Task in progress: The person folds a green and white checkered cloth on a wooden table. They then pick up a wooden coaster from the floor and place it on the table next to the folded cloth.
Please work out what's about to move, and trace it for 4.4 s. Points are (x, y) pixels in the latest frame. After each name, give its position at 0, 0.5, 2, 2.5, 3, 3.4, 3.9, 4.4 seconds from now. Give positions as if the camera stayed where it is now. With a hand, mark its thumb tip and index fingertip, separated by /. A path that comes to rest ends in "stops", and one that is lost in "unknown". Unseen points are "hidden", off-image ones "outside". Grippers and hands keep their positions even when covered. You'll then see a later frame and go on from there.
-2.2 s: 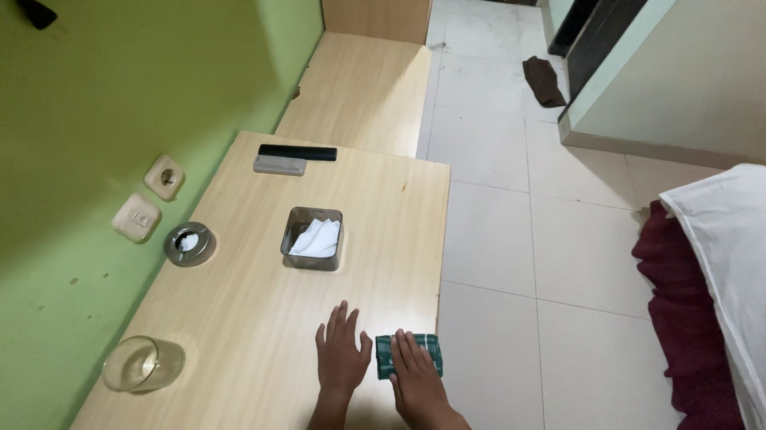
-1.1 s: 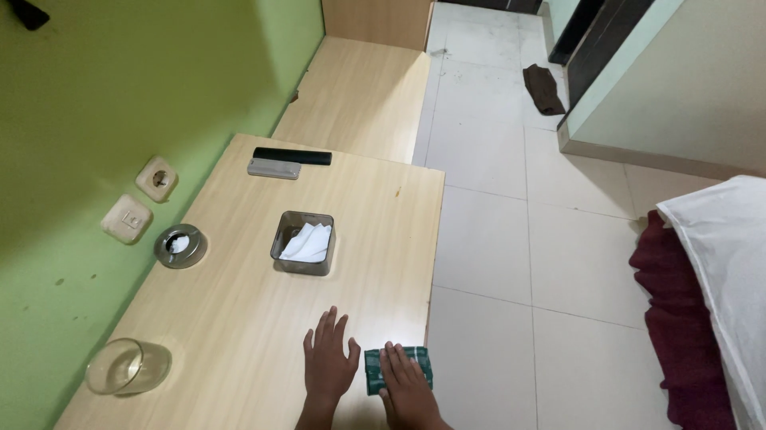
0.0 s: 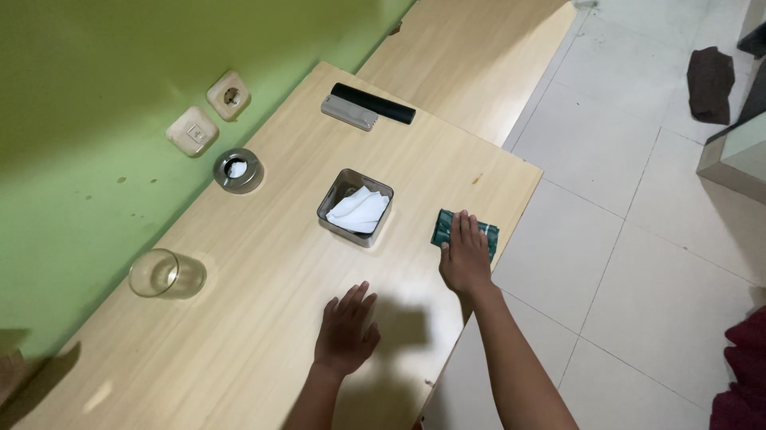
green and white checkered cloth: (464, 235) (450, 297) (418, 313) (432, 304) (453, 299) (461, 297) (457, 308) (421, 326)
left hand: (373, 327)/(371, 297) (378, 322)/(376, 293) (381, 334)/(377, 308) (393, 327)/(387, 303) (446, 330)/(425, 301) (466, 329)/(445, 300) (463, 332)/(441, 312) (433, 363)/(404, 336)
right hand: (445, 243)/(458, 215) (431, 315)/(440, 278) (410, 340)/(399, 297) (431, 333)/(412, 292) (457, 322)/(431, 293) (462, 318)/(436, 292) (474, 352)/(452, 311) (431, 369)/(412, 325)

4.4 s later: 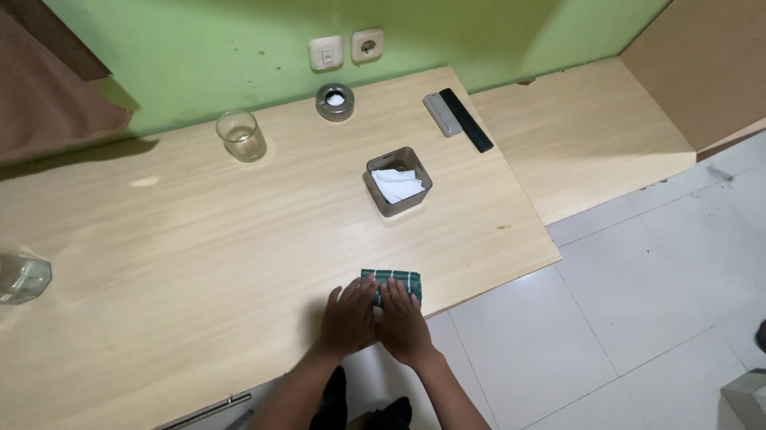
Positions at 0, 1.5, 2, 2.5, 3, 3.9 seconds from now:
green and white checkered cloth: (391, 289) (379, 263) (422, 283) (359, 280) (322, 280) (352, 281)
left hand: (381, 318)/(376, 284) (366, 285)/(366, 259) (403, 302)/(408, 276) (343, 301)/(344, 275) (309, 301)/(306, 275) (321, 303)/(319, 273)
right hand: (376, 325)/(386, 285) (368, 299)/(377, 262) (406, 315)/(418, 279) (348, 313)/(353, 276) (317, 313)/(316, 279) (340, 314)/(348, 279)

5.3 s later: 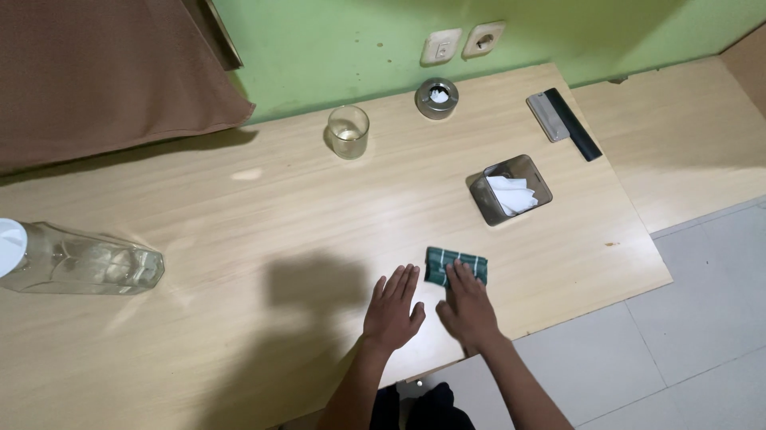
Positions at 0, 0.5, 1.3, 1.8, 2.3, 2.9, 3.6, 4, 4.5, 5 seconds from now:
green and white checkered cloth: (456, 269) (452, 281) (462, 303) (470, 289) (457, 282) (460, 297) stops
left hand: (421, 305)/(414, 269) (419, 303)/(414, 268) (422, 304)/(418, 273) (422, 302)/(417, 272) (424, 303)/(420, 271) (430, 300)/(425, 268) (428, 339)/(401, 305) (428, 395)/(410, 371) outside/(405, 399) outside/(376, 429)
right hand: (439, 304)/(451, 266) (435, 317)/(449, 279) (444, 341)/(458, 301) (450, 324)/(464, 285) (440, 322)/(449, 277) (445, 348)/(447, 313) (445, 381)/(445, 339) (452, 393)/(450, 353) (447, 401)/(446, 366) outside/(433, 402)

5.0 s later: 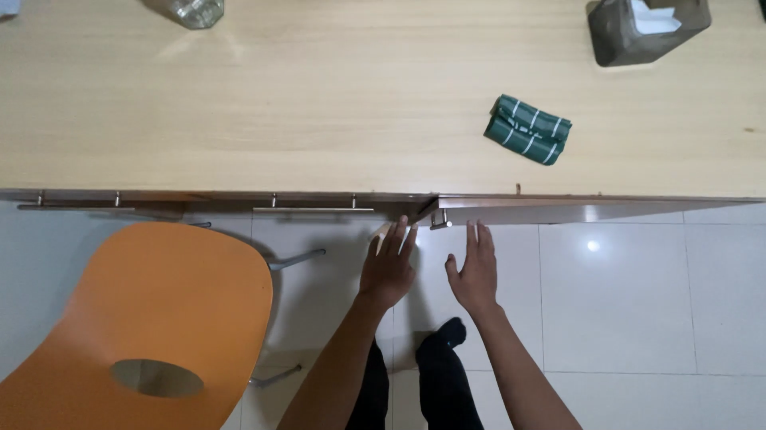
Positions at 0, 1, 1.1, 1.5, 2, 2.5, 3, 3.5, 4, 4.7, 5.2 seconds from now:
square wooden coaster with slot: (384, 235) (384, 235) (384, 235) (384, 235) (394, 246) (398, 246) (403, 247) (403, 248) (410, 253) stops
left hand: (404, 264)/(411, 224) (373, 329)/(366, 309) (370, 319)/(364, 300) (366, 281)/(366, 273) (392, 273)/(392, 263) (396, 281)/(399, 266) (390, 277)/(397, 256) (393, 278)/(399, 259) (391, 273)/(396, 256) (404, 289)/(395, 250) (401, 285)/(400, 248)
right hand: (450, 258)/(472, 221) (405, 339)/(404, 312) (413, 329)/(405, 304) (409, 280)/(408, 263) (413, 279)/(417, 268) (415, 279)/(417, 268) (425, 277)/(412, 262) (423, 274)/(409, 260) (425, 276)/(414, 262) (421, 279)/(411, 266) (417, 279)/(408, 265)

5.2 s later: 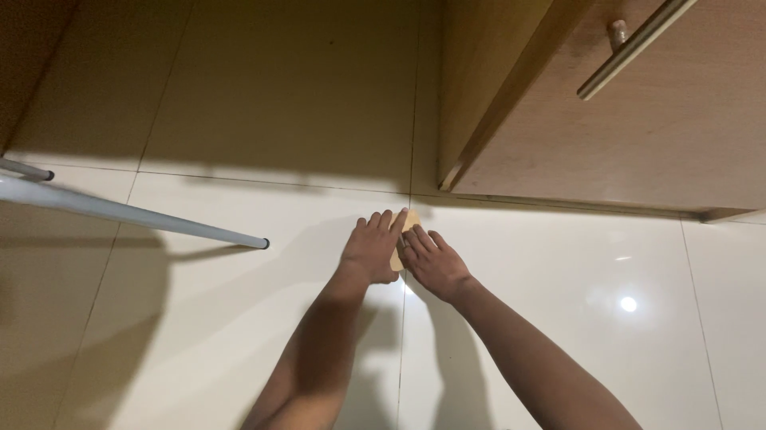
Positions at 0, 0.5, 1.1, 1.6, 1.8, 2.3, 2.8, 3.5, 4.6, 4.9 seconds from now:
square wooden coaster with slot: (401, 240) (398, 249) (396, 249) (395, 250) (397, 249) (402, 321) (450, 376) outside outside outside
left hand: (391, 274)/(398, 210) (377, 273)/(409, 218) (378, 277)/(397, 218) (376, 278)/(389, 218) (379, 278)/(392, 219) (381, 348)/(396, 288) (400, 393)/(447, 318) outside outside outside
right hand: (420, 268)/(406, 243) (408, 281)/(406, 221) (412, 275)/(406, 218) (410, 279)/(407, 219) (408, 282)/(409, 222) (419, 346)/(416, 289) (451, 426)/(475, 327) outside outside outside

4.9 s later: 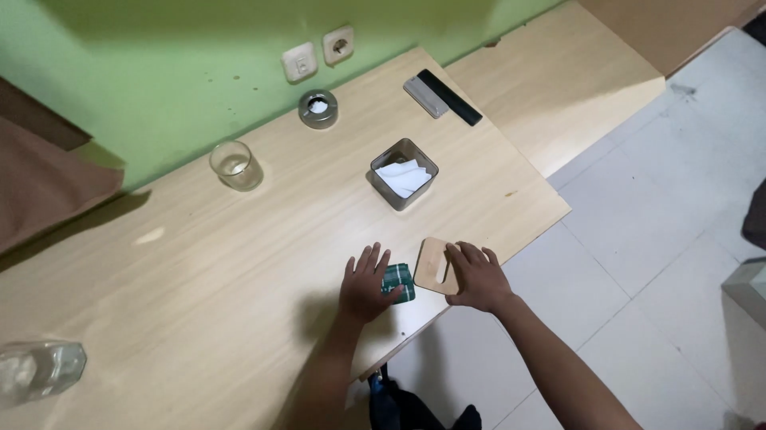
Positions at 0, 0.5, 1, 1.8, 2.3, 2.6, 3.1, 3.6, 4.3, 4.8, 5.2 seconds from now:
green and white checkered cloth: (388, 284) (392, 280) (396, 282) (444, 295) (458, 288) (468, 287) (485, 273) (471, 286) (466, 284) (458, 301) (473, 279)
square wooden coaster with slot: (440, 266) (441, 242) (451, 245) (449, 245) (447, 236) (443, 236) stops
left hand: (401, 290)/(385, 253) (397, 282)/(387, 255) (394, 287)/(388, 263) (435, 288)/(436, 256) (437, 282)/(436, 251) (438, 282)/(435, 252) (438, 282)/(436, 249) (437, 281)/(437, 249) (435, 281)/(435, 249) (431, 278)/(434, 248) (430, 278)/(433, 250)
right hand: (449, 302)/(451, 243) (437, 281)/(449, 238) (398, 299)/(393, 269) (448, 310)/(453, 283) (452, 304)/(456, 272) (458, 303)/(464, 273) (466, 283)/(482, 259) (455, 302)/(469, 271) (444, 303)/(464, 269) (437, 323)/(455, 286) (445, 299)/(469, 265)

